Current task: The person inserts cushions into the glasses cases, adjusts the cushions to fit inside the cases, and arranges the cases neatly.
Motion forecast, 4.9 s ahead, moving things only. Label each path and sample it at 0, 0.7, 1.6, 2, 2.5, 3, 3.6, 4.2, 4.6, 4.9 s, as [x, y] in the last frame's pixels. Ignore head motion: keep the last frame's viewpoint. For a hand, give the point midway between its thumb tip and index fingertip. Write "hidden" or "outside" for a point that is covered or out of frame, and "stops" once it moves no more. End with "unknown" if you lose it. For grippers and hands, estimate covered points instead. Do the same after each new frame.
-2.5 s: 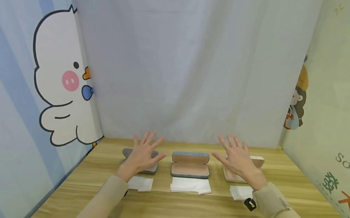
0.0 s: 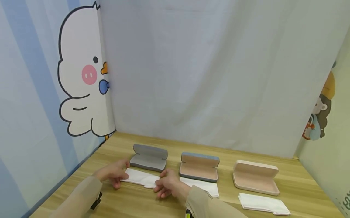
folded white tissue cushion: [141, 179] [141, 179] [144, 168] [146, 164] [148, 159] [148, 161] stops
left hand: [129, 170] [128, 174] [130, 162] [131, 158] [135, 155] [136, 156] [135, 156] [133, 158] stops
right hand: [156, 176] [156, 178] [157, 167] [158, 163] [160, 159] [159, 161] [160, 162] stops

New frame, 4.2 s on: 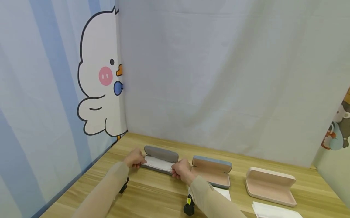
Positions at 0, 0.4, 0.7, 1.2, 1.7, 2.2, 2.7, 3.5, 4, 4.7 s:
right hand: [171, 166] [171, 166] [172, 167] [171, 159] [170, 161] [169, 162] [170, 161] [169, 163] [169, 163] [172, 157]

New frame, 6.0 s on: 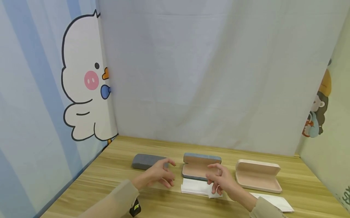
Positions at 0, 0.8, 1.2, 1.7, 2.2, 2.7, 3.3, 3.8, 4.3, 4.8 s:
folded white tissue cushion: [200, 188] [202, 188] [203, 188] [203, 186] [202, 169] stops
left hand: [174, 167] [183, 178] [185, 183] [185, 181] [185, 165] [185, 166] [182, 168] [185, 165] [184, 162] [185, 162]
right hand: [203, 167] [213, 181] [212, 185] [213, 180] [211, 167] [211, 167] [212, 168] [212, 166] stops

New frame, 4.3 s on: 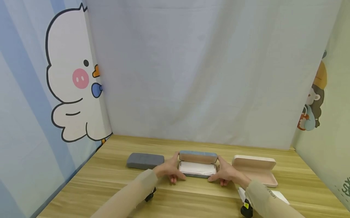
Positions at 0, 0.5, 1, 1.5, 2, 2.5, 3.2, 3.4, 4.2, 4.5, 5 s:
left hand: [179, 160] [181, 160] [180, 159] [180, 160] [182, 162] [182, 162] [183, 163] [183, 163] [183, 163] [204, 170] [232, 184]
right hand: [208, 162] [206, 162] [205, 165] [205, 164] [205, 164] [205, 166] [205, 166] [205, 165] [209, 163] [226, 162] [265, 178]

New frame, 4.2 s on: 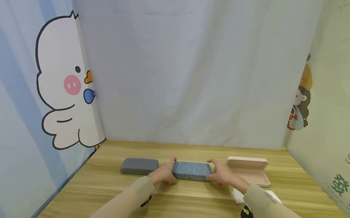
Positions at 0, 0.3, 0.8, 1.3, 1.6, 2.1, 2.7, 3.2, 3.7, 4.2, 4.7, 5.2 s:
folded white tissue cushion: [257, 196] [257, 196] [257, 196] [257, 194] [255, 193] [256, 194] [254, 189] [249, 175] [246, 175] [247, 177] stops
left hand: [177, 166] [198, 173] [225, 186] [230, 189] [233, 191] [237, 192] [233, 185] [228, 171] [225, 174] [225, 177] [226, 169] [228, 170]
right hand: [202, 165] [219, 163] [257, 178] [264, 188] [264, 190] [264, 192] [263, 187] [257, 174] [255, 173] [257, 174] [255, 169] [256, 168]

